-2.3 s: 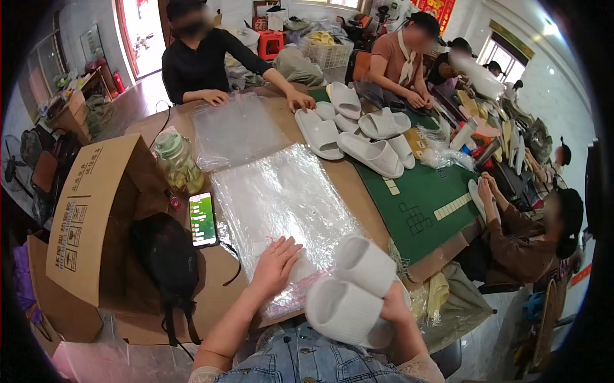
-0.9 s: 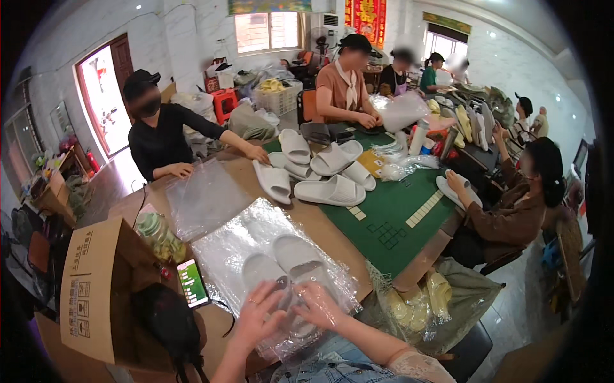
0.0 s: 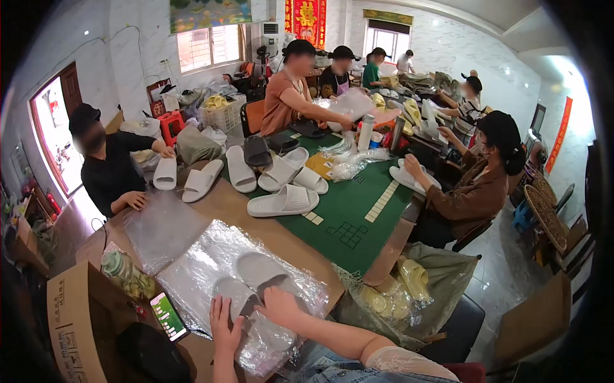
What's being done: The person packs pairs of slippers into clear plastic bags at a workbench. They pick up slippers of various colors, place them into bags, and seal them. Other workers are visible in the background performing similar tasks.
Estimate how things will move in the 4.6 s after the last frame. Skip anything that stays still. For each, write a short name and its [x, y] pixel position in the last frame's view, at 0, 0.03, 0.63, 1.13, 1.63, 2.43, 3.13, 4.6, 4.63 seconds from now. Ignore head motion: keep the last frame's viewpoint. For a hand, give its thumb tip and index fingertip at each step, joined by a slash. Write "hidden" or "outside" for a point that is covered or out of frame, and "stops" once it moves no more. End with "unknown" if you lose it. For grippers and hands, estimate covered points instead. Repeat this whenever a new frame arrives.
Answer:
pair of white slippers: [259, 295] [260, 296] [263, 300] [276, 305] [420, 273] [399, 307] hidden hidden hidden
clear plastic bag: [248, 292] [248, 293] [252, 293] [271, 296] [418, 275] [399, 307] hidden hidden hidden
pair of white slippers: [413, 177] [413, 177] [413, 177] [413, 177] [413, 177] [413, 177] [350, 233] [343, 301] [343, 302]
left hand: [241, 318]/[228, 300] [241, 318]/[228, 300] [238, 315]/[226, 298] [236, 314]/[215, 295] [232, 316]/[226, 304] [232, 317]/[227, 306] [242, 317]/[231, 305] [272, 325]/[261, 309] [270, 324]/[261, 310]
right hand: [256, 308]/[269, 297] [255, 307]/[268, 296] [262, 301]/[272, 296] [277, 303]/[284, 300] [424, 277]/[422, 276] [400, 311]/[404, 310] [352, 232]/[357, 227] [347, 305]/[344, 295] [347, 306]/[344, 295]

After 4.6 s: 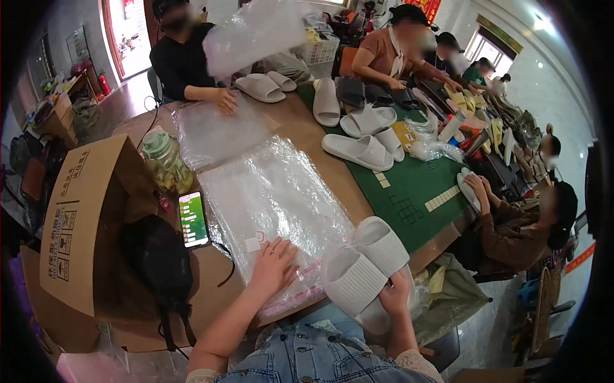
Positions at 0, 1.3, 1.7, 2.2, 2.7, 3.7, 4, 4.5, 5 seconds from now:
pair of white slippers: [369, 274] [291, 214] [297, 215] [301, 214] [298, 214] [291, 212] [287, 215] [300, 231] [391, 262]
clear plastic bag: [273, 222] [281, 221] [291, 219] [292, 222] [291, 223] [286, 218] [282, 220] [294, 226] [387, 261]
left hand: [296, 267]/[295, 248] [306, 287]/[321, 276] [288, 261]/[287, 239] [281, 256]/[277, 234] [283, 257]/[279, 234] [272, 245]/[260, 221] [276, 245]/[254, 220] [277, 246]/[260, 223] [261, 244]/[251, 222]
right hand: [377, 280]/[380, 269] [291, 214]/[301, 215] [285, 225]/[300, 210] [288, 238]/[301, 216] [291, 239]/[301, 218] [291, 221]/[309, 216] [293, 218]/[304, 218] [307, 228]/[320, 230] [376, 273]/[381, 273]

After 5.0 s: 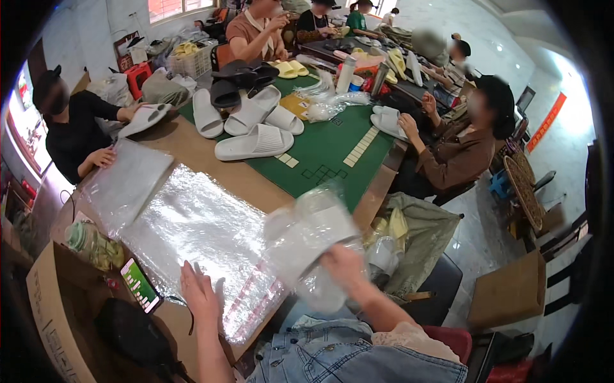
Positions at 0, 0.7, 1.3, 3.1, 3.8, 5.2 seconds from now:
pair of white slippers: [315, 247] [377, 259] stops
clear plastic bag: [315, 245] [377, 259] stops
pair of white slippers: [391, 123] [391, 123] [391, 123] [292, 161] [326, 178] [296, 273]
left hand: [204, 278]/[186, 262] [201, 280]/[186, 264] [216, 280]/[194, 265] [217, 278]/[194, 265] [244, 290]/[220, 265] [225, 284]/[223, 264]
right hand: [323, 253]/[330, 250] [362, 266]/[365, 267] [314, 184]/[314, 179] [283, 152]/[304, 157] [317, 171]/[330, 174] [295, 278]/[305, 270]

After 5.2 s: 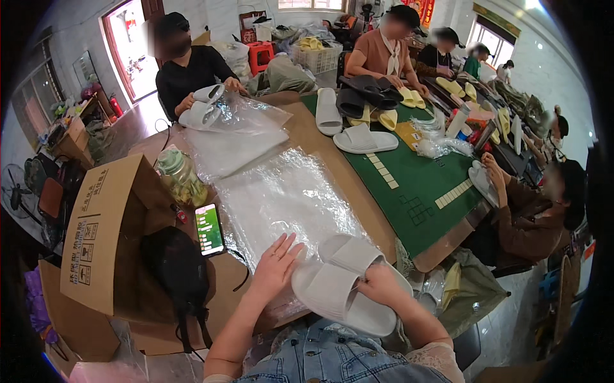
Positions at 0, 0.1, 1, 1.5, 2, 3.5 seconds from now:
pair of white slippers: [350, 283] [357, 281] [356, 281] [354, 279] [326, 266] [303, 225]
left hand: [293, 262]/[301, 245] [288, 261]/[295, 244] [296, 253]/[295, 245] [301, 264]/[304, 248] [321, 275]/[327, 257] [292, 254]/[288, 232]
right hand: [355, 284]/[366, 281] [363, 280]/[365, 274] [357, 286]/[368, 284] [361, 279]/[372, 281] [326, 269]/[334, 267] [304, 242]/[311, 225]

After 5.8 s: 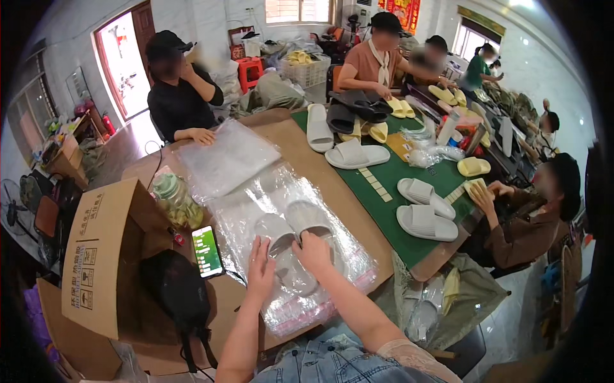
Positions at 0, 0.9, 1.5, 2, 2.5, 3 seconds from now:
pair of white slippers: [297, 245] [460, 297] [430, 298] stops
clear plastic bag: [293, 247] [456, 303] [430, 298] stops
pair of white slippers: [426, 210] [426, 210] [426, 210] [418, 206] [392, 231] [394, 236]
left hand: [273, 260]/[266, 240] [272, 261]/[271, 250] [272, 263]/[271, 253] [279, 265]/[274, 253] [300, 285]/[289, 258] [299, 280]/[300, 264]
right hand: [292, 242]/[304, 242] [457, 288]/[463, 290] [448, 275]/[451, 270] [422, 209]/[425, 200] [392, 224]/[404, 224] [400, 239]/[403, 235]

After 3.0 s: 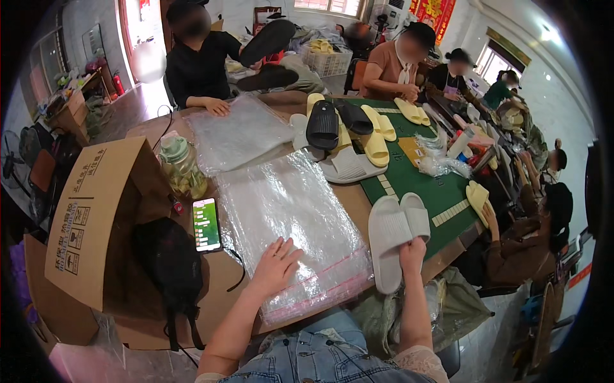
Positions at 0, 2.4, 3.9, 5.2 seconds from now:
pair of white slippers: [398, 237] [301, 233] [438, 307] [436, 291]
clear plastic bag: [293, 230] [294, 231] [434, 311] [435, 292]
left hand: [297, 267]/[300, 251] [275, 247]/[265, 227] [271, 248]/[258, 226] [268, 253]/[258, 231]
right hand: [400, 241]/[404, 238] [297, 231]/[314, 233] [451, 303]/[452, 310] [355, 325]/[357, 325]

